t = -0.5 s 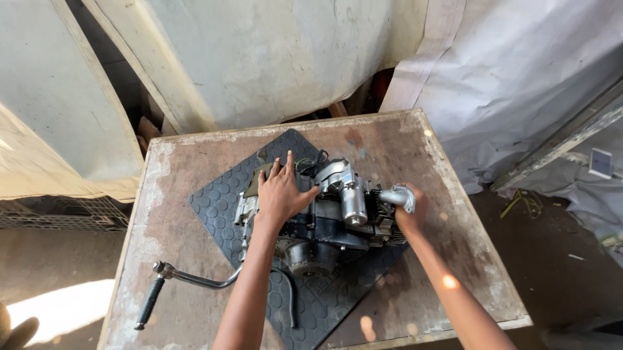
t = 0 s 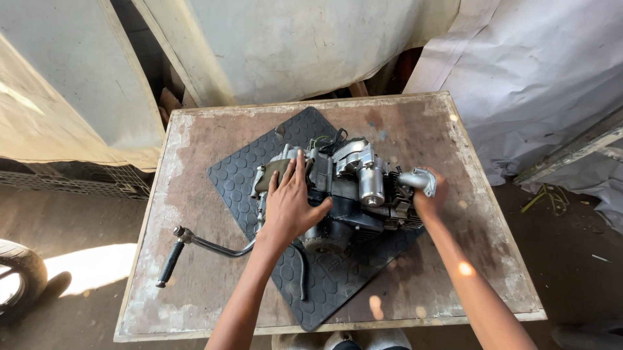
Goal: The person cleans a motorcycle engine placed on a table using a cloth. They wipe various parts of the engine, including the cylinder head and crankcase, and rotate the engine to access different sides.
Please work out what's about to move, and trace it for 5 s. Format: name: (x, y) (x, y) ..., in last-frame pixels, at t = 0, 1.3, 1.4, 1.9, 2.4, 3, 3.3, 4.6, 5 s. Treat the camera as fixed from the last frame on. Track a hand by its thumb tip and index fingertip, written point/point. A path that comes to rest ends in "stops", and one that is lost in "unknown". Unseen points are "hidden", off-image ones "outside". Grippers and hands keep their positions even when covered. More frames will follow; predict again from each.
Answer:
olive green cloth: (278, 174) (293, 159) (292, 159) (289, 157) (289, 159) (287, 163) (289, 160) (277, 172) (287, 159)
left hand: (328, 202)/(297, 151) (304, 154)/(311, 143) (303, 163)/(308, 148) (300, 158)/(309, 150) (303, 172)/(302, 143) (301, 168)/(299, 133) (304, 168)/(305, 145) (322, 198)/(300, 154) (323, 173)/(290, 132)

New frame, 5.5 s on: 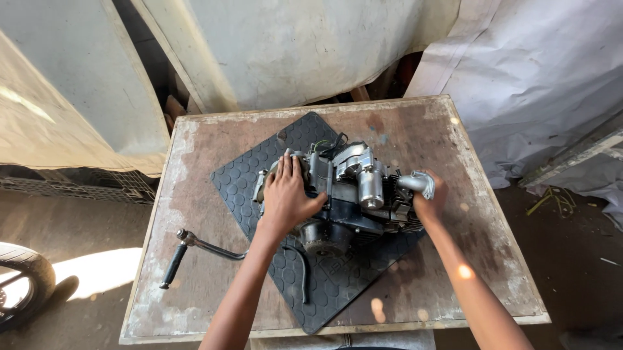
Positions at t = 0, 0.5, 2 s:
left hand: (323, 197)/(293, 156) (283, 163)/(289, 152) (304, 168)/(283, 141)

